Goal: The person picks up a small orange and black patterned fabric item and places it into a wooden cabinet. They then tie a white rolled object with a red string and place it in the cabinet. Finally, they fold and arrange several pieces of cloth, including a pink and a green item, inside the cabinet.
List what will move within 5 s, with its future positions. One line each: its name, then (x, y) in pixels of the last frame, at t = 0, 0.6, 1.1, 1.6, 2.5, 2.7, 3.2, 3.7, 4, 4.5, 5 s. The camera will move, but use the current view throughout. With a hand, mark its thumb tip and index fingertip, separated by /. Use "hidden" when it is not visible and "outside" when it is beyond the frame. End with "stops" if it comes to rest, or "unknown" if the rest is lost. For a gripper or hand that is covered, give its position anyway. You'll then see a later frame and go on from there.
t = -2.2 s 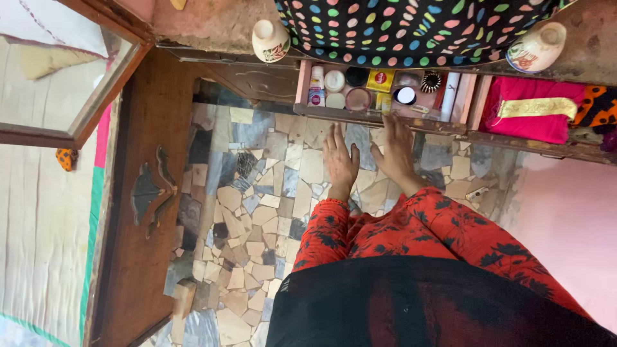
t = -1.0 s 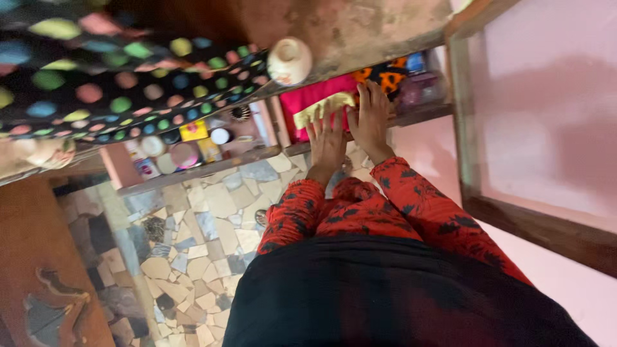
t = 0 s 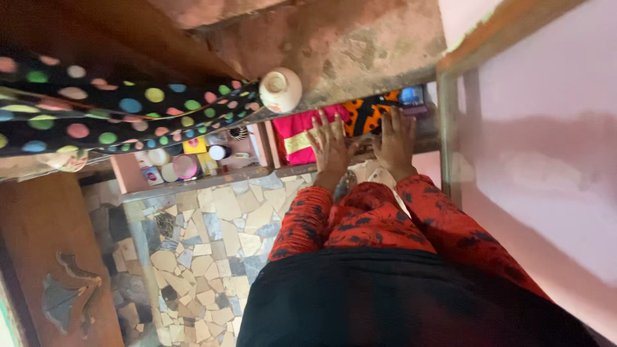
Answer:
round white container with red label: hidden hidden hidden hidden hidden hidden (315, 66) (242, 151) (205, 187) (222, 151) (238, 159)
left hand: (358, 142)/(336, 112) (335, 153)/(318, 128) (280, 165)/(260, 146) (289, 137)/(289, 122) (331, 11)/(327, 3) (335, 12)/(332, 6) (301, 67)/(296, 57) (223, 167)/(225, 156) (192, 197)/(190, 188) (186, 203)/(188, 194) (188, 192)/(192, 183)
right hand: (376, 137)/(386, 112) (356, 146)/(363, 121) (287, 159)/(282, 143) (298, 122)/(301, 113) outside outside (331, 70)/(332, 58) (243, 197)/(236, 175) (217, 196)/(219, 187) (229, 145)/(225, 139) (232, 140)/(229, 135)

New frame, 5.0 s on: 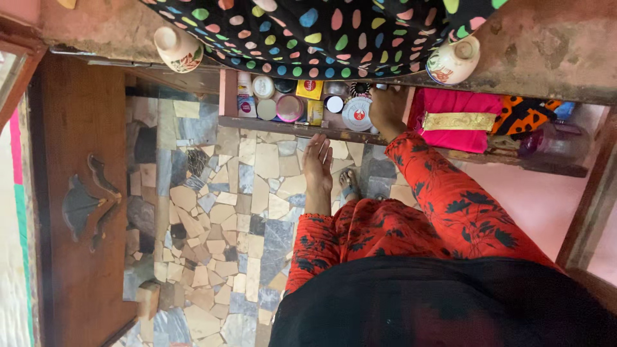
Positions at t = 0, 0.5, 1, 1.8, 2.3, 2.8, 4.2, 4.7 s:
small pink hair clip: hidden hidden hidden hidden (539, 42) (474, 98) (451, 214) (385, 224)
left hand: (314, 143)/(316, 135) (384, 124)/(387, 117) (517, 53)/(521, 48) (528, 56)/(530, 46) (535, 44)/(536, 33) (468, 100)/(470, 96) (429, 204)/(445, 197) (370, 214)/(378, 200)
right hand: (376, 99)/(372, 93) (414, 119)/(416, 112) (567, 21)/(572, 11) outside (543, 46)/(557, 34) (485, 108)/(489, 96) (462, 227)/(478, 209) (385, 244)/(401, 231)

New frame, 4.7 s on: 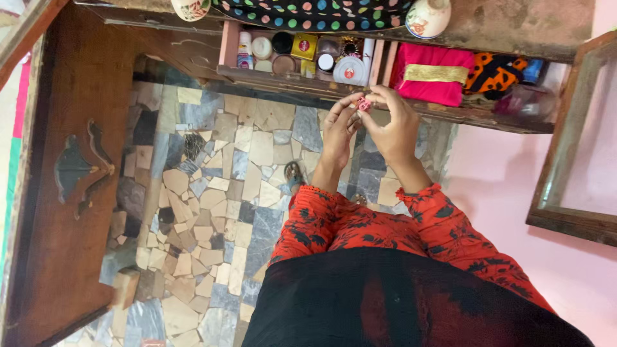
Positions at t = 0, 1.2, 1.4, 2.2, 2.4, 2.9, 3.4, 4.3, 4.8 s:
small pink hair clip: (362, 104) (270, 60) (279, 56) hidden hidden hidden hidden hidden hidden
wooden drawer with blue and green clothes: (164, 46) (164, 46) (164, 46) (164, 46) (164, 46) (164, 46) (163, 8) (175, 12) (174, 16)
left hand: (352, 107)/(359, 96) (254, 93)/(260, 91) (248, 98)/(254, 94) (237, 67)/(241, 63) (229, 59)/(234, 55) (193, 44)/(200, 42) (184, 21)/(184, 22) (166, 19)/(196, 34) (172, 21)/(197, 31)
right hand: (361, 111)/(374, 87) (269, 60)/(275, 57) (277, 58)/(282, 58) (283, 48)/(286, 47) (290, 53)/(293, 52) (276, 33)/(277, 30) (208, 10)/(218, 6) (194, 19)/(201, 24) (196, 26)/(202, 31)

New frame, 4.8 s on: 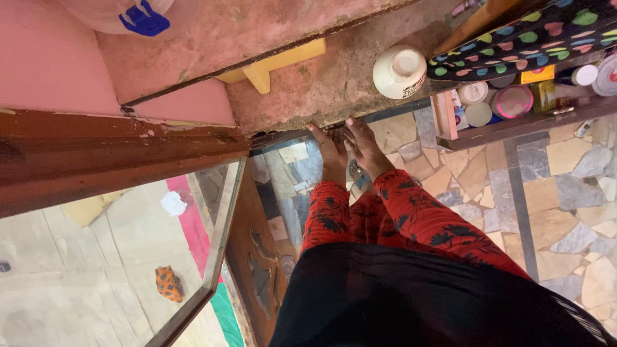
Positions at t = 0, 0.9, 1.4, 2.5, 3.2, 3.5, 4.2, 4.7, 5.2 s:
wooden drawer with blue and green clothes: (333, 129) (347, 156) (346, 161) (351, 158) (350, 159) (352, 154) (328, 148) stops
left hand: (309, 129)/(327, 121) (326, 164)/(337, 164) (328, 173)/(340, 176) (337, 167)/(340, 168) (337, 167)/(352, 171) (352, 171)/(363, 167) (548, 153)/(551, 150) outside outside
right hand: (350, 122)/(353, 123) (353, 170)/(358, 167) (355, 182)/(357, 176) (359, 176)/(365, 173) (360, 173)/(367, 170) (379, 173)/(379, 169) (567, 171)/(568, 164) outside outside

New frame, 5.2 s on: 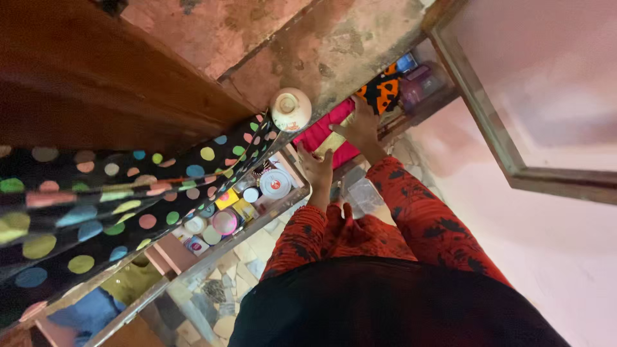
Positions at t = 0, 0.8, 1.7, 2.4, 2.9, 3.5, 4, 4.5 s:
folded pink cloth with gold band: (331, 138) (329, 151) (239, 323) outside (70, 343) (99, 306) (96, 306) (86, 310)
left hand: (331, 150)/(300, 141) (330, 158)/(298, 150) (235, 329)/(227, 311) outside outside (85, 320)/(78, 326) (72, 329)/(58, 327) (68, 330)/(55, 329)
right hand: (332, 128)/(354, 97) (343, 163)/(345, 145) (230, 321)/(215, 306) outside (74, 342)/(77, 337) (109, 305)/(110, 305) (99, 300)/(118, 284) (72, 310)/(81, 293)

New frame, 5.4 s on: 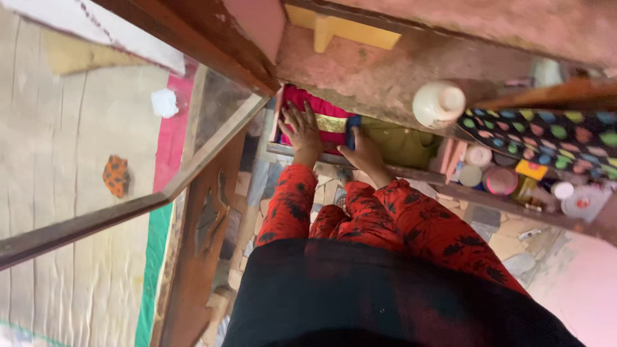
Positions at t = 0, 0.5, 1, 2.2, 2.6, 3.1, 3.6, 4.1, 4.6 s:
folded pink cloth with gold band: (323, 122) (320, 105) stops
orange and black patterned cloth: outside outside outside outside outside outside outside (487, 223) (414, 183)
left hand: (332, 149)/(304, 102) (442, 182)/(447, 158) (585, 269)/(602, 262) outside outside outside outside (470, 225)/(471, 217) (407, 202)/(397, 187)
right hand: (340, 148)/(353, 129) (446, 181)/(454, 169) (606, 269)/(616, 263) outside outside outside outside (544, 242)/(528, 225) (453, 193)/(442, 180)

